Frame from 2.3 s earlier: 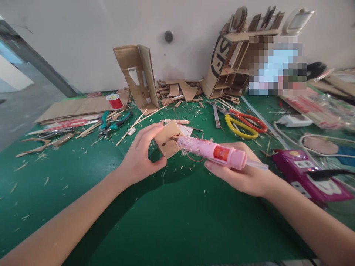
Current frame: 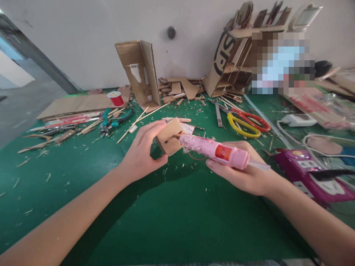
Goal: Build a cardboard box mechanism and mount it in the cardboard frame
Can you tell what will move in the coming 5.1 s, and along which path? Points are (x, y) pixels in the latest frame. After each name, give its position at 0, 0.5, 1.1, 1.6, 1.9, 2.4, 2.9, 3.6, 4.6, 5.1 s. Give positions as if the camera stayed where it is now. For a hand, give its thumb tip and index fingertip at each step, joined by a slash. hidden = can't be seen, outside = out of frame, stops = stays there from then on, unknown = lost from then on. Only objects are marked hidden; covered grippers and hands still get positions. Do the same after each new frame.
pink hot glue gun: (216, 151) (218, 151) (216, 154) (215, 156) (213, 156) (213, 156) (214, 155) (233, 114) (216, 109) (215, 105)
left hand: (164, 152)/(166, 124) (165, 153)/(167, 124) (165, 155)/(168, 125) (167, 155)/(167, 123) (164, 154)/(167, 125) (164, 154)/(167, 124) (166, 154)/(166, 123) (158, 135)/(152, 125) (157, 128)/(158, 134) (157, 128)/(159, 133)
right hand: (207, 162)/(230, 170) (207, 162)/(230, 170) (207, 166)/(224, 170) (208, 167)/(223, 170) (208, 167)/(222, 171) (208, 166)/(224, 171) (208, 167)/(224, 170) (219, 121)/(218, 128) (217, 115)/(223, 127) unknown

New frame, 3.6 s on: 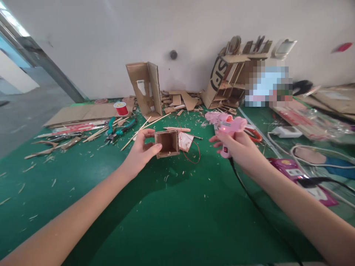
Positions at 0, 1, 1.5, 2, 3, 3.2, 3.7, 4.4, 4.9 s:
small cardboard box: (167, 143) (169, 147) (169, 147) (173, 148) (174, 153) stops
pink hot glue gun: (226, 127) (211, 122) stops
left hand: (161, 144)/(155, 135) (161, 138)/(161, 143) (160, 138)/(162, 142) (167, 144)/(162, 143) (171, 153)/(164, 145) stops

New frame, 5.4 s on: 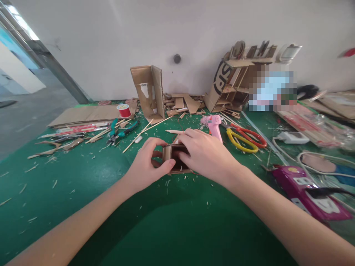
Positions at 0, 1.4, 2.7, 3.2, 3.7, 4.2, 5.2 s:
small cardboard box: (176, 159) (175, 158) (177, 159) (176, 158) (177, 159) (177, 158) (172, 145)
left hand: (174, 160)/(167, 149) (174, 160)/(167, 149) (175, 159)/(168, 149) (175, 159)/(168, 149) (175, 160)/(168, 149) (174, 161)/(168, 149) (170, 164)/(161, 140)
right hand: (184, 148)/(181, 148) (184, 152)/(182, 149) (186, 145)/(183, 147) (184, 149)/(182, 149) (187, 147)/(183, 149) (186, 152)/(185, 153) (191, 142)/(192, 139)

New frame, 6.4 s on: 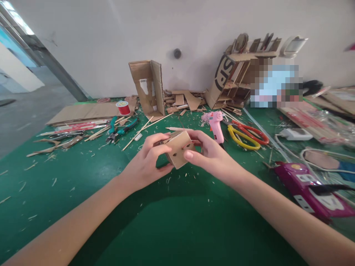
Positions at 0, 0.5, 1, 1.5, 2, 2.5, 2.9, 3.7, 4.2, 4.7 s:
left hand: (172, 162)/(172, 150) (172, 161)/(172, 150) (170, 160)/(170, 146) (170, 160)/(172, 147) (171, 161)/(173, 150) (170, 159)/(171, 147) (170, 159)/(172, 147) (171, 163)/(176, 154) (171, 163)/(175, 156) (172, 164)/(176, 158)
right hand: (180, 152)/(180, 136) (179, 157)/(180, 134) (200, 133)/(198, 134) (197, 139)/(197, 148) (183, 151)/(189, 132) (194, 141)/(194, 145) (191, 144)/(196, 153) (184, 150)/(188, 136) (183, 148)/(185, 140) (182, 149)/(185, 142)

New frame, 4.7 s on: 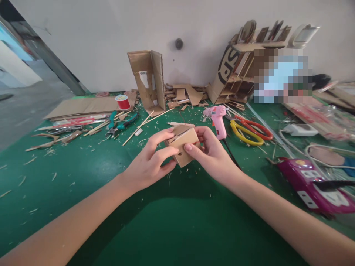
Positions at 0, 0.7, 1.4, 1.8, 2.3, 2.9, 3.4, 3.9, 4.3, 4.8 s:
small cardboard box: (184, 144) (183, 144) (184, 146) (184, 145) (182, 146) (181, 145) (178, 157) (167, 157) (168, 157) (170, 157)
left hand: (173, 160)/(177, 153) (173, 158)/(176, 150) (172, 160)/(177, 152) (173, 159)/(176, 152) (171, 158)/(183, 149) (173, 158)/(185, 145) (171, 155)/(179, 139) (168, 152)/(167, 148) (165, 145)/(165, 150) (165, 147)/(163, 152)
right hand: (184, 144)/(187, 136) (185, 146)/(187, 136) (184, 147)/(188, 138) (185, 147)/(189, 137) (188, 139)/(187, 137) (189, 137)/(186, 138) (190, 140)/(192, 143) (181, 146)/(177, 145) (182, 146)/(179, 148) (185, 148)/(183, 150)

